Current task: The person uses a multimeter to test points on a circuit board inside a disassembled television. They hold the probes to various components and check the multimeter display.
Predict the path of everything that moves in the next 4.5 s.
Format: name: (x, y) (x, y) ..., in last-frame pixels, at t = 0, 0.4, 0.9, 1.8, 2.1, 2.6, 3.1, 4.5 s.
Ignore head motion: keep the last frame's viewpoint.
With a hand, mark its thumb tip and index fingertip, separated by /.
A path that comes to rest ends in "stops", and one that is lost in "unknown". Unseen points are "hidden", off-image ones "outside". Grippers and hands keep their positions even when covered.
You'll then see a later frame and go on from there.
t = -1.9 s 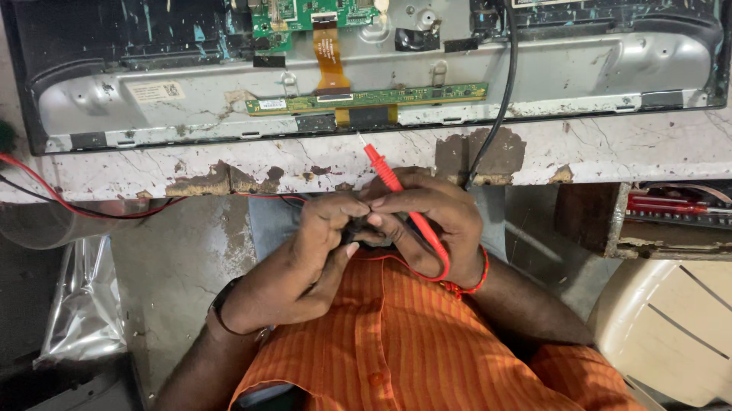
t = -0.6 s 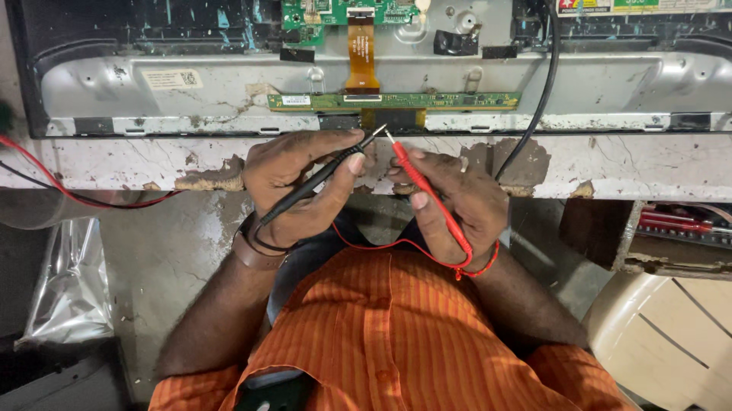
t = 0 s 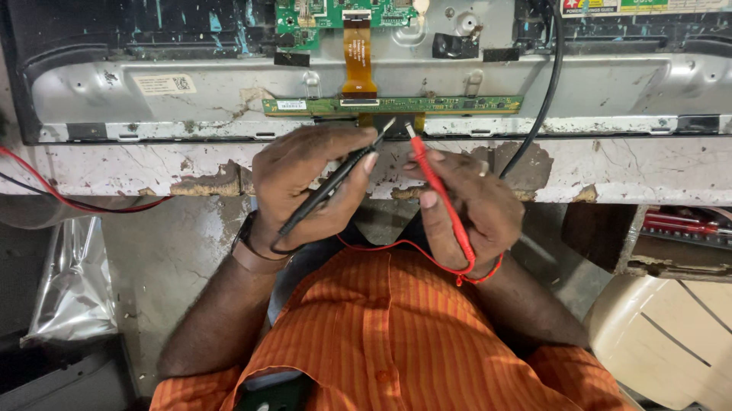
red multimeter probe: (443, 196) (478, 194) (496, 187) (493, 181) (492, 180) (489, 181) (488, 184) (507, 192)
black multimeter probe: (329, 186) (345, 159) stops
left hand: (370, 158)/(364, 134) (376, 125)/(374, 103) (379, 126)/(379, 101) (378, 126)/(379, 102) (379, 128)/(377, 101) (381, 126)/(379, 103) (381, 125)/(379, 101) (375, 127)/(377, 104)
right hand: (426, 185)/(436, 155) (463, 165)/(475, 155) (480, 155)/(493, 153) (477, 154)/(487, 152) (474, 153)/(484, 151) (472, 154)/(480, 152) (470, 158)/(481, 158) (497, 158)/(506, 158)

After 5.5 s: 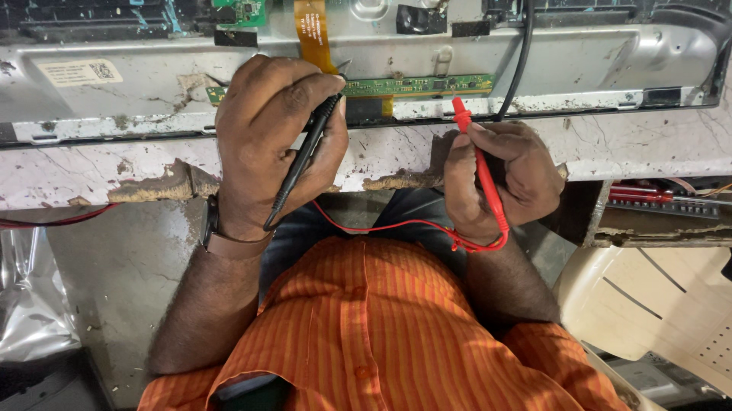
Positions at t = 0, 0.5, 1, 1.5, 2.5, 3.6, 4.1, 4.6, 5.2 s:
red multimeter probe: (482, 167) (483, 169) (484, 166) (490, 167) (491, 167) (495, 164) stops
right hand: (468, 133)/(476, 131) (472, 136)/(477, 133) (472, 136)/(480, 131) (482, 135)/(487, 133) (481, 136)/(486, 133) (489, 138)/(493, 133) stops

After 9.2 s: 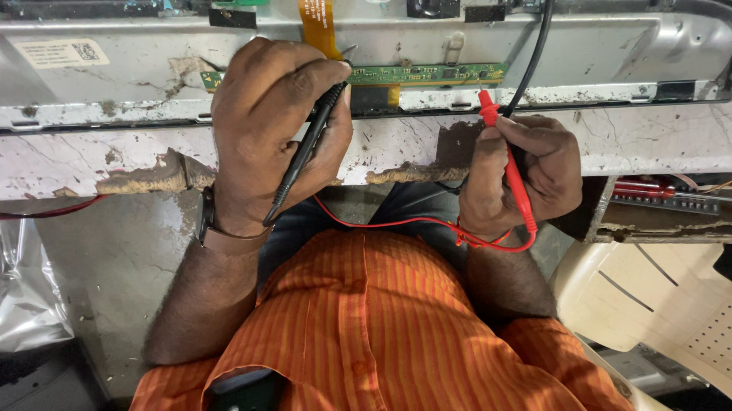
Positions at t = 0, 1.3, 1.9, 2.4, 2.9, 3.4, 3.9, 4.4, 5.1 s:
red multimeter probe: (509, 160) (500, 159) (499, 162) (485, 164) (452, 162) (451, 163) (454, 160) (449, 158) (461, 155)
left hand: (345, 93)/(342, 67) (338, 93)/(341, 67) (338, 95)/(341, 68) (336, 96)/(336, 66) (335, 97)/(331, 74) stops
right hand: (502, 132)/(508, 129) (491, 129)/(498, 127) (491, 133)/(498, 128) (478, 129)/(485, 131) (439, 132)/(446, 134) (440, 134)/(446, 134) (439, 129)/(448, 132) (433, 128)/(441, 128) (443, 123)/(451, 114)

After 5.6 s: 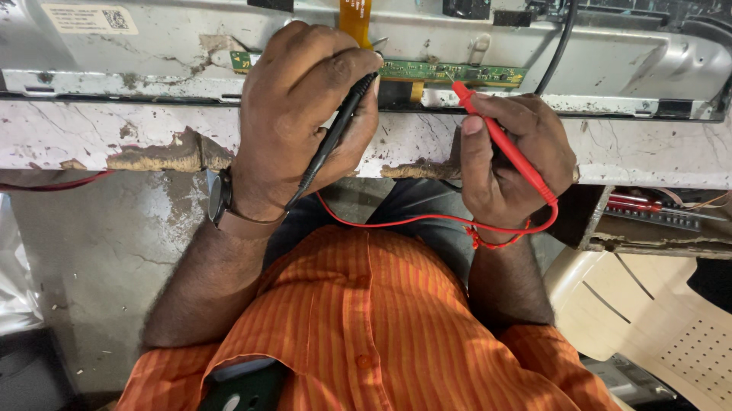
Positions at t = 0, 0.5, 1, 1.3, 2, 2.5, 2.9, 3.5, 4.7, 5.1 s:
red multimeter probe: (504, 143) (504, 138) (501, 142) (484, 147) (479, 145) (479, 147) (470, 147) (469, 150) (469, 146) (466, 143)
left hand: (368, 86)/(376, 61) (369, 86)/(371, 68) (369, 86)/(368, 68) (369, 86)/(369, 65) (368, 84)/(370, 63) (368, 84)/(366, 70) (364, 85)/(364, 64) (364, 85)/(365, 64) (362, 86)/(360, 70) (362, 88)/(360, 72)
right hand: (472, 112)/(481, 98) (473, 106)/(482, 96) (470, 111)/(477, 99) (457, 117)/(464, 109) (451, 118)/(459, 104) (450, 119)/(457, 111) (440, 119)/(447, 105) (439, 120)/(446, 106) (439, 121)/(449, 102) (436, 118)/(446, 99)

